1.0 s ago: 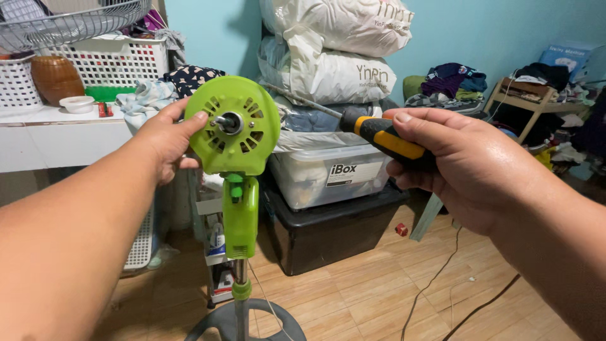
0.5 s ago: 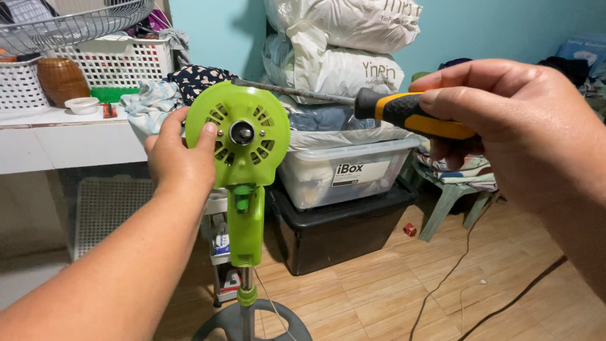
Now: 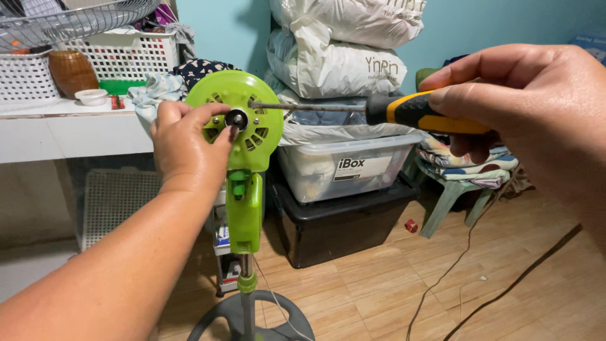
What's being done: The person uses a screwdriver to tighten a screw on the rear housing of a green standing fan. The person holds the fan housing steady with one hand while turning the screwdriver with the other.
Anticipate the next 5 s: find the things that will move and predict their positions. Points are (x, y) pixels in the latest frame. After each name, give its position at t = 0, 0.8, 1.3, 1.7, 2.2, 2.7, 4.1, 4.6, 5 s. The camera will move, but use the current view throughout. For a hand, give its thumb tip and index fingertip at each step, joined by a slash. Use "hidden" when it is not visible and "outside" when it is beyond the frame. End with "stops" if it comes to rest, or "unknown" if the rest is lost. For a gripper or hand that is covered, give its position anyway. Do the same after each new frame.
black and yellow screwdriver: (390, 110) (377, 114) (380, 106) (369, 119) (350, 142) (380, 126) (346, 158) (347, 146) (357, 128)
left hand: (231, 132)/(224, 114) (228, 132)/(225, 130) (227, 124)/(223, 124) (221, 130)/(215, 130) (201, 119)/(198, 122) (242, 128)/(242, 114) (222, 134)/(215, 122) (227, 138)/(214, 125) (234, 135)/(213, 136)
right hand: (439, 93)/(430, 90) (420, 109)/(418, 93) (420, 94)/(421, 76) (416, 109)/(412, 96) (385, 171)/(372, 135) (418, 135)/(410, 114) (379, 145)/(364, 156) (374, 143)/(370, 138) (387, 143)/(389, 118)

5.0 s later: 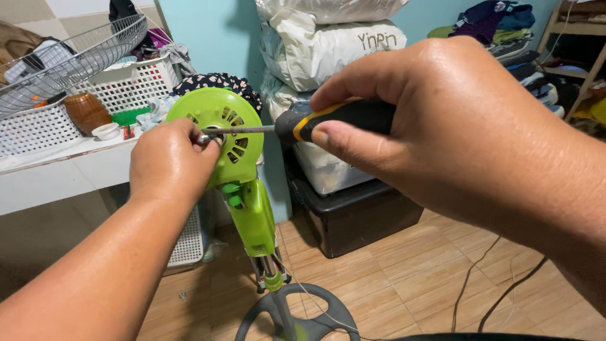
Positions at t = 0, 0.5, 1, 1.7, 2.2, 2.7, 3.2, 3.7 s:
black and yellow screwdriver: (298, 126) (297, 108) (299, 114) (289, 110) (285, 99) (281, 100) (265, 114) (265, 115)
left hand: (216, 145)/(197, 150) (205, 135)/(201, 155) (203, 132)/(202, 152) (200, 133)/(202, 149) (188, 136)/(202, 160) (191, 138)/(207, 160) (193, 135)/(206, 153) (192, 140)/(205, 157)
right hand: (329, 136)/(334, 107) (340, 111)/(333, 94) (319, 114)/(325, 95) (311, 113)/(315, 87) (308, 85)/(321, 37) (252, 122)/(257, 103) (237, 143)/(236, 118) (243, 148)/(234, 113)

